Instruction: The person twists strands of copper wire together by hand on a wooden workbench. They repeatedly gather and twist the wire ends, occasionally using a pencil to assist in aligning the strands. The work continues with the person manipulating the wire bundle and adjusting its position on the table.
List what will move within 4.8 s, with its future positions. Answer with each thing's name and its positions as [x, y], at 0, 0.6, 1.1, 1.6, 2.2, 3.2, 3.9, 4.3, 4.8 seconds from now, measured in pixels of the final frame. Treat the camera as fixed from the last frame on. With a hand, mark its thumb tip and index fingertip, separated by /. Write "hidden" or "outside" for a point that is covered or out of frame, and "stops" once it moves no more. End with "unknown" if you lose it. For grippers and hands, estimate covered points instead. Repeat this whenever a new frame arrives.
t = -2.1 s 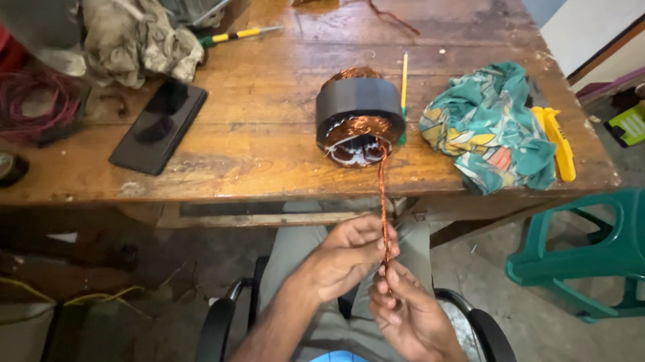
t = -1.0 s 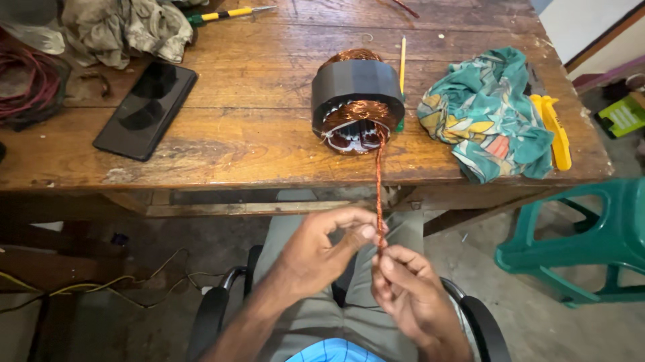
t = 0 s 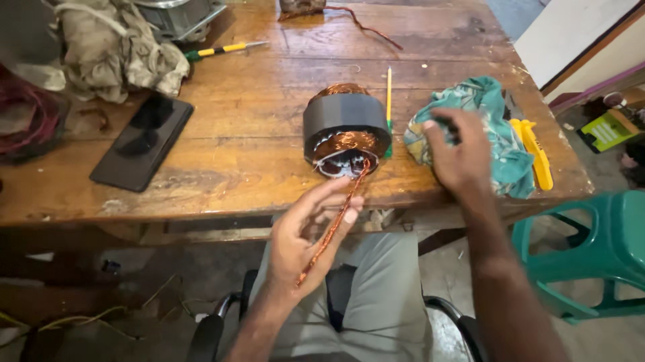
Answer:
twisted copper wire bundle: [338, 221] [361, 84] [296, 128] stops
left hand: [347, 212]/[347, 183] [393, 111]/[376, 114] [370, 231]/[364, 221] [368, 194]/[364, 183] [363, 198]/[359, 185] [373, 209]/[368, 200] [372, 214]/[367, 205] stops
right hand: [428, 123]/[435, 112] [449, 143]/[456, 135] [443, 144]/[450, 137] [433, 135]/[441, 129] [436, 135]/[442, 129] [445, 141]/[451, 137] stops

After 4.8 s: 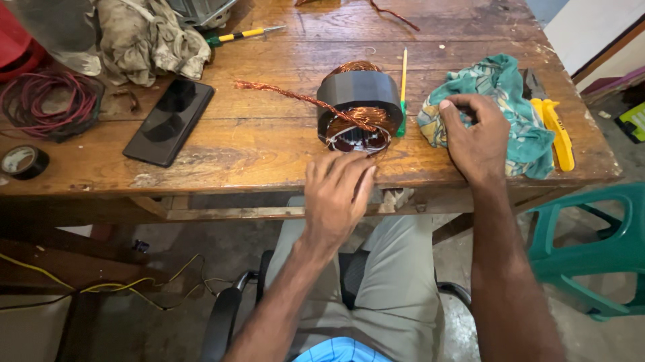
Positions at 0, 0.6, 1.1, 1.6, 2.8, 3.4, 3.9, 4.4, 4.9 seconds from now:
twisted copper wire bundle: [305, 99] [305, 99] [305, 99] hidden [370, 199] [361, 194] [339, 163] [339, 163] [359, 176]
left hand: [373, 174]/[368, 161] [364, 219]/[359, 208] [360, 183]/[343, 148] [350, 186]/[352, 170] [363, 179]/[364, 167] [362, 183]/[361, 174] [385, 232]/[395, 192] [350, 181]/[341, 155] [353, 189]/[361, 178]
right hand: [444, 106]/[449, 101] [456, 107]/[461, 97] [383, 155]/[389, 139] [344, 166]/[348, 150] [351, 225]/[352, 212] [365, 225]/[365, 211] [367, 206]/[377, 186] [384, 154]/[376, 150] [389, 169]/[389, 159]

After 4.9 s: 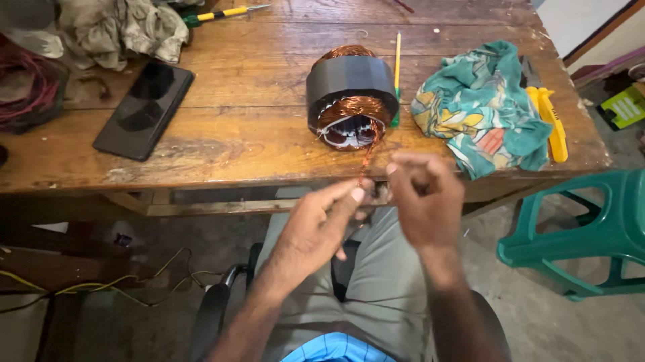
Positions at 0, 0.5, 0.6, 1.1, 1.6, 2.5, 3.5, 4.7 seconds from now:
twisted copper wire bundle: [363, 179] [385, 202] [377, 194] [370, 178] [341, 185] [362, 184] [348, 171] [362, 184]
left hand: [357, 194]/[364, 181] [383, 204]/[380, 202] [374, 203]/[370, 200] [370, 211]/[379, 183] [369, 225]/[382, 188] [357, 175]/[360, 160] [359, 187]/[350, 184] [352, 196]/[347, 203]
right hand: [393, 170]/[393, 159] [363, 227]/[359, 213] [378, 222]/[373, 206] [356, 226]/[361, 199] [386, 220]/[389, 197] [357, 207]/[352, 198] [351, 214]/[370, 192] [366, 223]/[358, 207]

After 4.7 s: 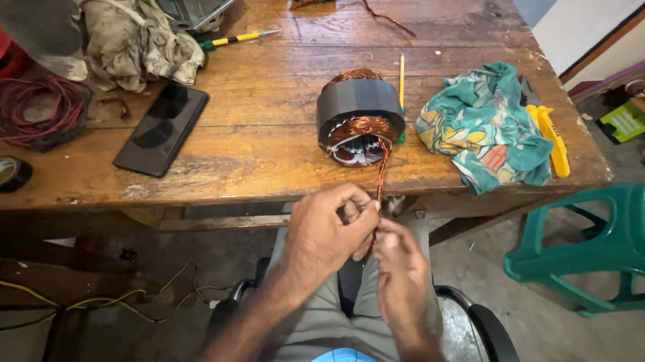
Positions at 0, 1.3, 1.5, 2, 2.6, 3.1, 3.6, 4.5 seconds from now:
left hand: [371, 211]/[365, 218] [363, 221]/[368, 207] [375, 226]/[376, 224] [374, 239]/[370, 232] [376, 236]/[374, 228] [374, 226]/[382, 225] [370, 230]/[363, 229] [373, 241]/[372, 232]
right hand: [383, 237]/[374, 222] [372, 230]/[365, 222] [374, 225]/[362, 228] [355, 251]/[351, 235] [373, 219]/[370, 218] [378, 241]/[369, 244] [368, 250]/[368, 231] [370, 224]/[368, 223]

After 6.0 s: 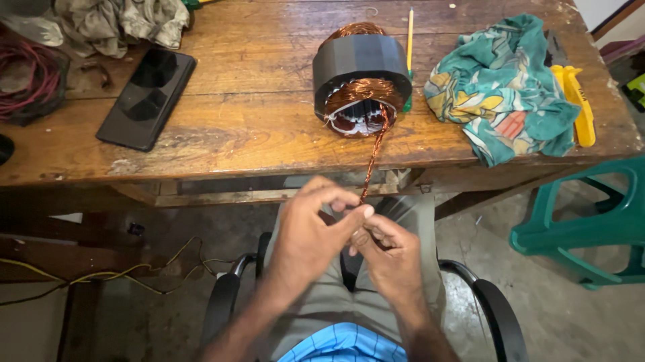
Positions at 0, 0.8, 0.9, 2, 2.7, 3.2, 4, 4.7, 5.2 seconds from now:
twisted copper wire bundle: [368, 181] [375, 179] [372, 177] [361, 180] [354, 223] [351, 197] [355, 197] [355, 195] [315, 187]
left hand: [364, 211]/[358, 201] [368, 213]/[381, 218] [369, 211]/[373, 216] [355, 223]/[356, 217] [341, 283]/[365, 273] [336, 252]/[343, 234] [336, 251]/[349, 242] [335, 252]/[344, 243] [264, 223]/[294, 247]
right hand: [354, 231]/[349, 216] [374, 236]/[363, 233] [369, 234]/[361, 227] [354, 243]/[352, 238] [357, 288]/[352, 286] [343, 255]/[348, 246] [355, 263]/[350, 255] [344, 266]/[341, 255] [370, 233]/[369, 223]

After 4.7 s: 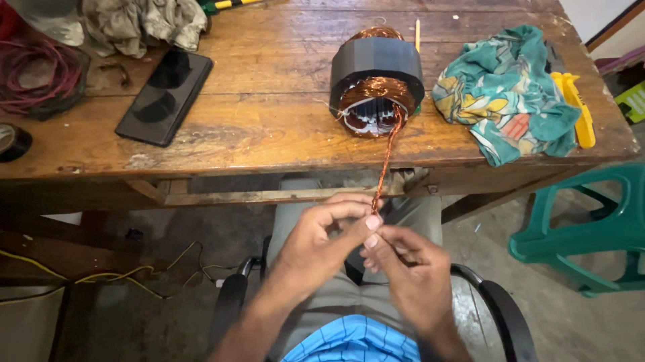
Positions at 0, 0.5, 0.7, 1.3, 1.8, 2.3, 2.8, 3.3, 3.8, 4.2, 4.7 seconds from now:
twisted copper wire bundle: [382, 178] [347, 167] [339, 160] [353, 166] [353, 166] [353, 166] [353, 166] [353, 166] [353, 166] [350, 171] [367, 161]
left hand: [372, 224]/[378, 217] [304, 195]/[332, 218] [274, 176]/[309, 211] [318, 141]/[328, 141] [339, 139]/[343, 134] [361, 137]/[363, 122] [359, 143]/[367, 122] [364, 147]/[371, 123] [368, 182]/[369, 168] [344, 177]/[353, 164] [368, 158]/[368, 126]
right hand: [375, 243]/[370, 235] [399, 212]/[396, 205] [393, 158]/[399, 152] [379, 125]/[382, 127] [378, 128]/[379, 128] [386, 132]/[386, 125] [385, 136]/[387, 131] [399, 131]/[398, 130] [395, 138]/[389, 129] [411, 142]/[402, 130] [386, 154]/[387, 137]

